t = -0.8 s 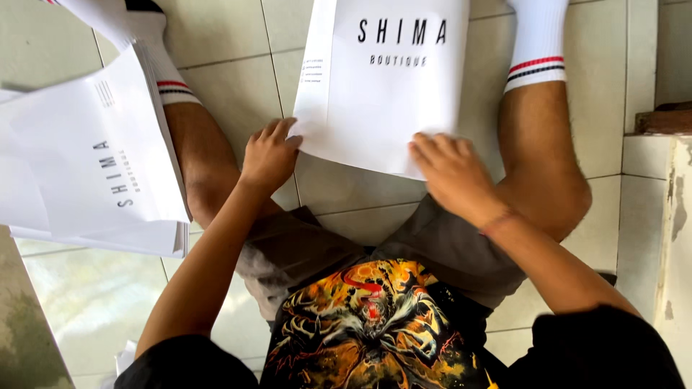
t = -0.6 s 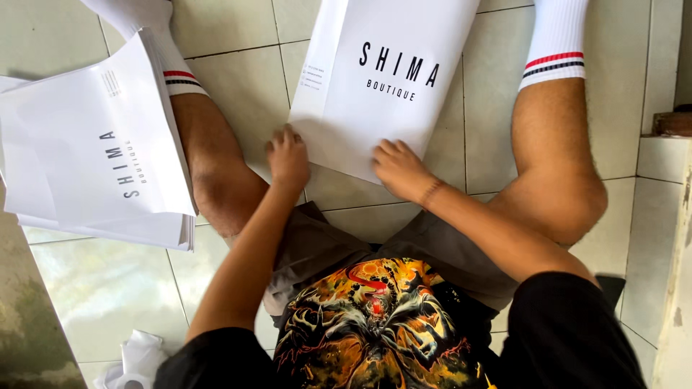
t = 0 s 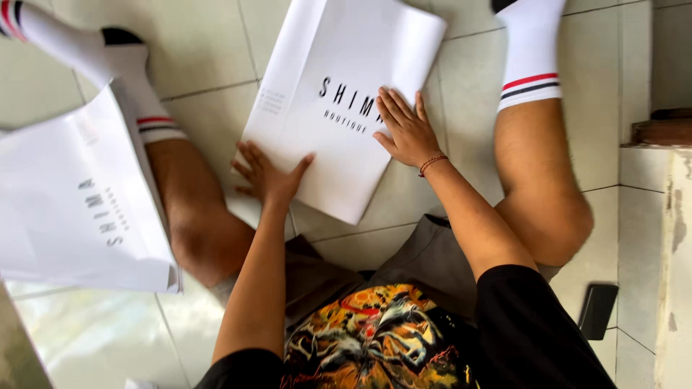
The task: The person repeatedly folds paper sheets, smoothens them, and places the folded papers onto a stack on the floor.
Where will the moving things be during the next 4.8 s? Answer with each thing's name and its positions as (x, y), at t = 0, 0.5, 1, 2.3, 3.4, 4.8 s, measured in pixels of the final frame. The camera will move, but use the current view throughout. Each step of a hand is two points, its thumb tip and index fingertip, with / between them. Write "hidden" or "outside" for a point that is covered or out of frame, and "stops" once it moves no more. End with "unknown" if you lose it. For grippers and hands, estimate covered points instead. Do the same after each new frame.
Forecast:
white SHIMA BOUTIQUE paper sheet: (342, 97) (338, 95) (338, 101) (387, 111) (383, 102) (369, 124)
left hand: (300, 153)/(248, 143) (315, 160)/(241, 146) (311, 160)/(239, 146) (308, 71)/(293, 39) (340, 219)/(327, 157) (328, 170)/(314, 158)
right hand: (372, 135)/(376, 99) (428, 65)/(438, 39) (359, 212)/(374, 149) (343, 179)/(343, 150) (349, 173)/(350, 146) (328, 128)/(319, 102)

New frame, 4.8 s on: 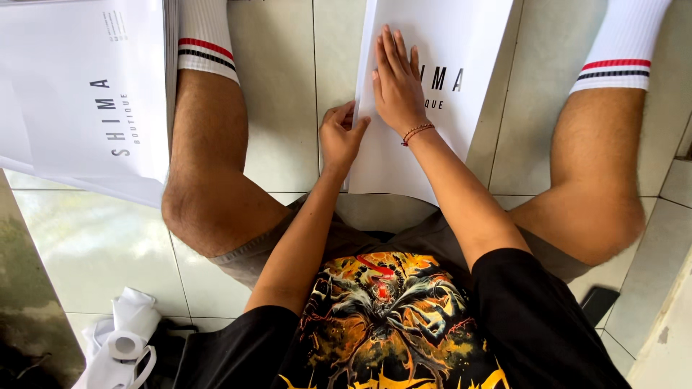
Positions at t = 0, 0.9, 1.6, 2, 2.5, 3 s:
white SHIMA BOUTIQUE paper sheet: (426, 76) (422, 81) (423, 80) (410, 68) (390, 69) (384, 83)
left hand: (368, 120)/(354, 103) (357, 115)/(350, 105) (357, 119)/(353, 111) (338, 121)/(358, 93) (380, 128)/(354, 96) (395, 149)/(381, 106)
right hand: (379, 71)/(378, 38) outside (356, 183)/(356, 154) (429, 110)/(441, 77) (399, 144)/(410, 109) (443, 2)/outside

